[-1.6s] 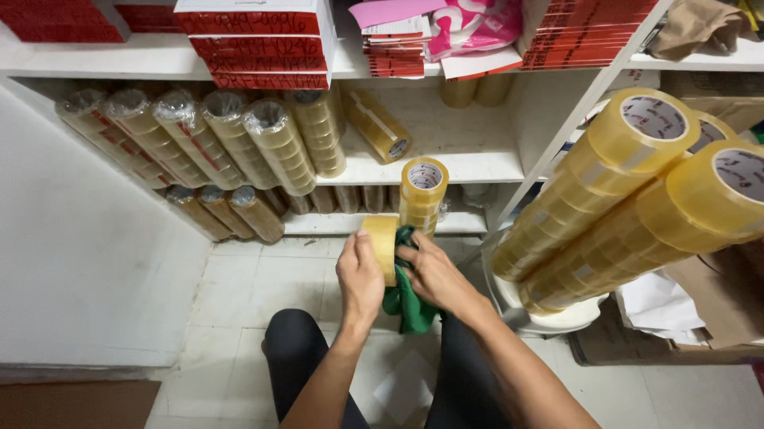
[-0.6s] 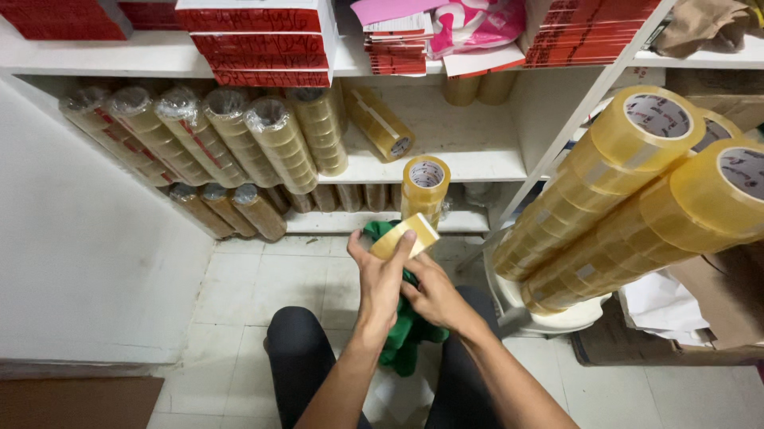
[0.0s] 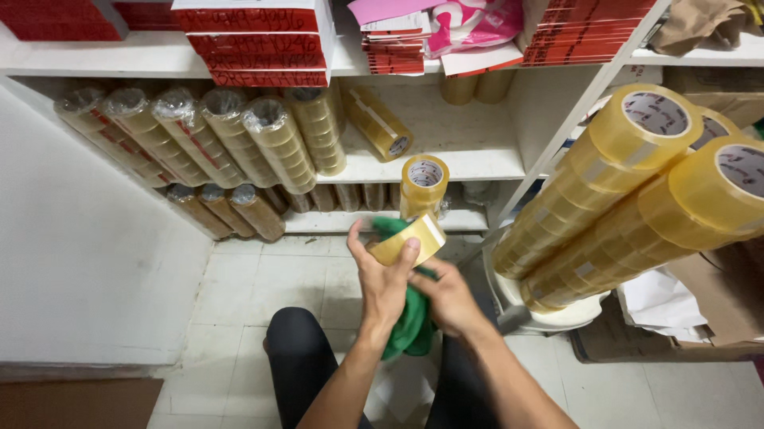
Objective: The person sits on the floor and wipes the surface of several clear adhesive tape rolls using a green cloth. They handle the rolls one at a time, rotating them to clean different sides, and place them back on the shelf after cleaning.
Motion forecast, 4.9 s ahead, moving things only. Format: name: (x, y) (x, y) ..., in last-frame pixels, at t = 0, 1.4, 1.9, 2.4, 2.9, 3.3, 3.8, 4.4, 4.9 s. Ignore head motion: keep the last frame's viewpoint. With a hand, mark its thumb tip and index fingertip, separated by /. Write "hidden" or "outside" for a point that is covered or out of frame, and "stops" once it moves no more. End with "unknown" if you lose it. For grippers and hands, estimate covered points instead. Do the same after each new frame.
green cloth: (409, 312) (397, 317) (410, 294) (396, 308) (399, 312) (406, 316) (404, 306) (408, 306) (405, 315)
clear yellowish tape roll: (407, 243) (387, 223) (401, 229) (395, 234) (396, 230) (390, 239) (406, 235) (401, 238) (401, 247)
left hand: (421, 241)/(362, 222) (388, 217)/(355, 215) (399, 235)/(366, 222) (396, 212)/(356, 219) (386, 218)/(367, 213) (388, 218)/(353, 221) (405, 237)/(371, 211) (401, 225)/(383, 209) (394, 225)/(384, 216)
right hand: (403, 278)/(396, 263) (397, 273)/(384, 255) (418, 236)/(402, 224) (379, 273)/(377, 257) (398, 265)/(385, 253) (396, 272)/(398, 272) (417, 224)/(402, 227) (414, 251)/(406, 231) (408, 259)/(404, 251)

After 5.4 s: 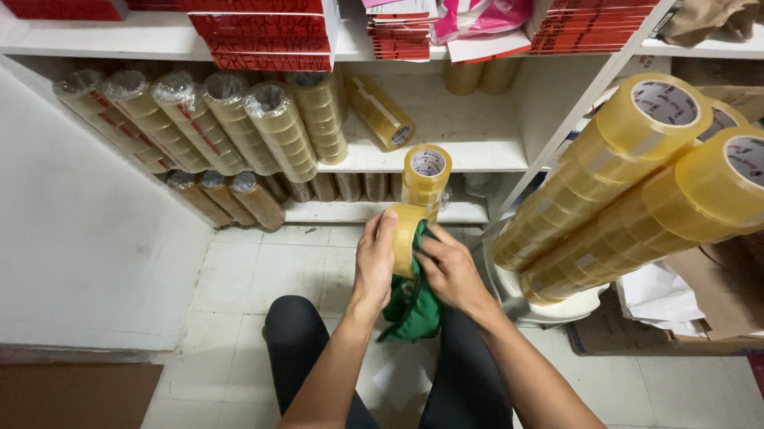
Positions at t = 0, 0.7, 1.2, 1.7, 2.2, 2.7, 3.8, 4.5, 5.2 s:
green cloth: (413, 303) (406, 308) (395, 275) (394, 271) (392, 284) (395, 296) (392, 277) (353, 243) (343, 234)
clear yellowish tape roll: (405, 238) (393, 238) (386, 209) (387, 213) (379, 220) (379, 231) (361, 217) hidden hidden
clear yellowish tape roll: (398, 131) (398, 131) (398, 131) (398, 131) (398, 131) (398, 131) (398, 131) (398, 131) (353, 128)
short stack of yellowish tape rolls: (376, 107) (376, 107) (376, 107) (376, 107) (376, 107) (376, 107) (376, 107) (376, 107) (342, 107)
left hand: (394, 213)/(391, 210) (377, 214)/(370, 210) (400, 217)/(364, 181) (403, 231)/(377, 193) (390, 238)/(375, 202) (389, 252)/(379, 214) (382, 220)/(374, 197) (370, 154)/(363, 142) (361, 161)/(353, 152)
right hand: (411, 254)/(412, 261) (404, 264)/(408, 273) (402, 229)/(406, 230) (405, 230)/(417, 215) (384, 249)/(394, 229) (381, 264)/(394, 244) (395, 268)/(416, 251) (354, 193)/(372, 180) (342, 188)/(356, 178)

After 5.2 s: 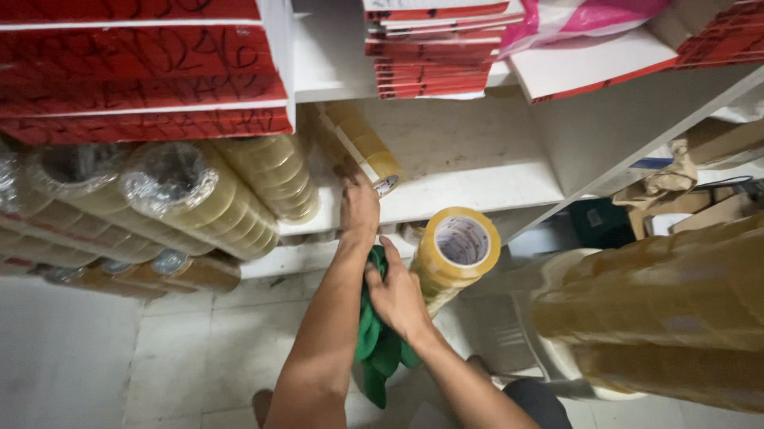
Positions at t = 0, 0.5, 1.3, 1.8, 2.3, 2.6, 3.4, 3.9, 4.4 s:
green cloth: (377, 334) (389, 308) (385, 301) (385, 296) (377, 315) (389, 356) outside (465, 412) outside
clear yellowish tape roll: (381, 176) (388, 207) (384, 191) (385, 200) (384, 239) (419, 321) hidden hidden hidden
short stack of yellowish tape rolls: (356, 138) (374, 156) (372, 145) (378, 145) (381, 152) (397, 164) stops
left hand: (372, 190)/(359, 177) (375, 220)/(365, 181) (396, 172)/(353, 174) (395, 165)/(362, 171) (382, 179)/(361, 195) (403, 269)/(398, 275) (464, 386)/(462, 367) (440, 381)/(446, 372) (457, 393)/(452, 388)
right hand: (367, 264)/(381, 236) (382, 193)/(380, 207) (380, 185)/(376, 196) (385, 206)/(384, 212) (379, 235)/(378, 241) (384, 307)/(389, 297) (477, 369)/(461, 337) (472, 428)/(451, 396) (472, 367)/(445, 330)

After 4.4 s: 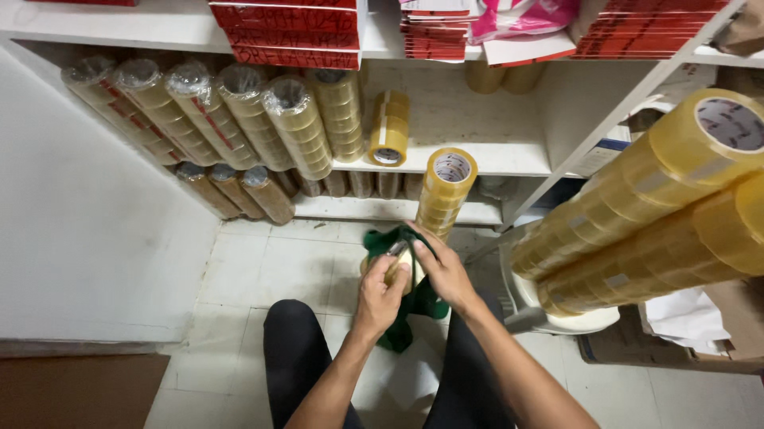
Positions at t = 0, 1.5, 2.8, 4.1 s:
green cloth: (406, 284) (470, 247) (416, 273) (428, 279)
clear yellowish tape roll: (400, 272) (416, 250) hidden (411, 269)
left hand: (405, 264)/(404, 265) (404, 253)/(411, 257) (386, 240)/(412, 257) (405, 247)/(407, 251)
right hand: (414, 241)/(404, 225) (522, 198)/(524, 182) (417, 278)/(420, 268) (436, 247)/(435, 234)

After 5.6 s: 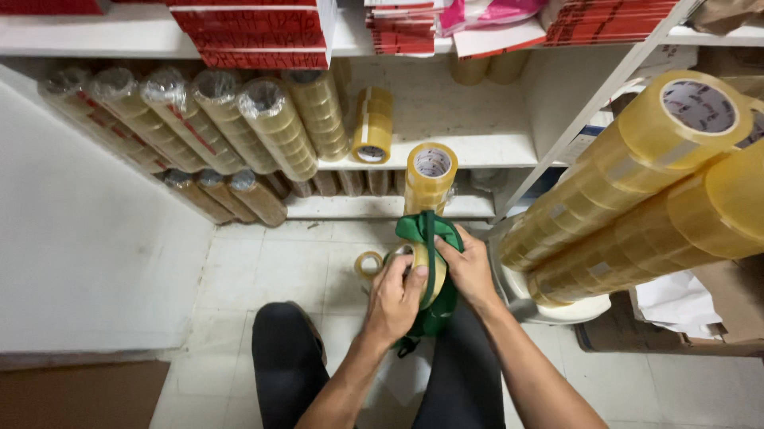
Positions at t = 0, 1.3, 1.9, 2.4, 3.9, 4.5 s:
green cloth: (434, 268) (440, 249) (431, 255) (398, 264) (395, 262) (418, 251)
left hand: (415, 266)/(419, 260) (428, 297)/(428, 284) (429, 287)/(418, 265) (421, 283)/(412, 259) (368, 225)/(403, 233) (433, 274)/(425, 247)
right hand: (432, 240)/(434, 246) (444, 246)/(447, 248) (431, 246)/(432, 240) (414, 282)/(411, 273) (409, 285)/(397, 266) (426, 236)/(430, 238)

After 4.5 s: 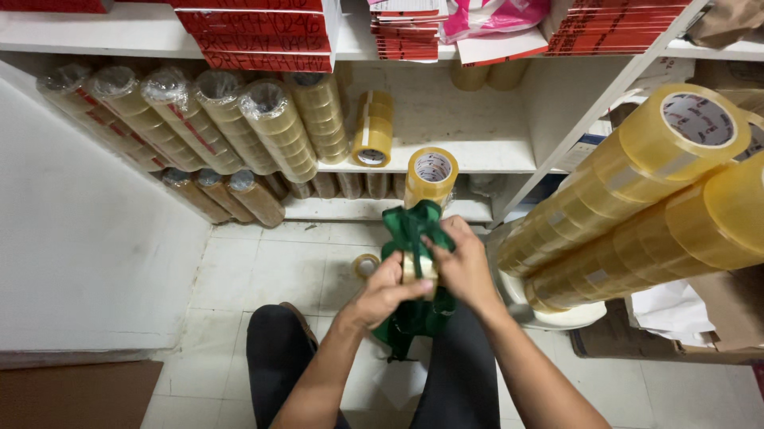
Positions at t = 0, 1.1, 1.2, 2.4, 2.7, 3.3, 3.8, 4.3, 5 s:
green cloth: (419, 256) (430, 251) (440, 244) (410, 272) (413, 263) (420, 279) (403, 280) (413, 284) (415, 294)
clear yellowish tape roll: (418, 273) (426, 276) (433, 275) (408, 235) (402, 236) (390, 238) stops
left hand: (434, 280)/(426, 253) (400, 242)/(419, 245) (406, 262)/(431, 258) (378, 225)/(402, 238) (394, 229)/(411, 231) (352, 215)/(376, 222) (351, 230)/(381, 224) (351, 219)/(373, 217) (354, 224)/(378, 217)
right hand: (427, 242)/(431, 244) (445, 260)/(435, 245) (449, 243)/(447, 238) (420, 314)/(406, 281) (415, 269)/(409, 248) (420, 257)/(431, 251) (414, 294)/(413, 281) (428, 268)/(425, 247) (430, 271)/(430, 259)

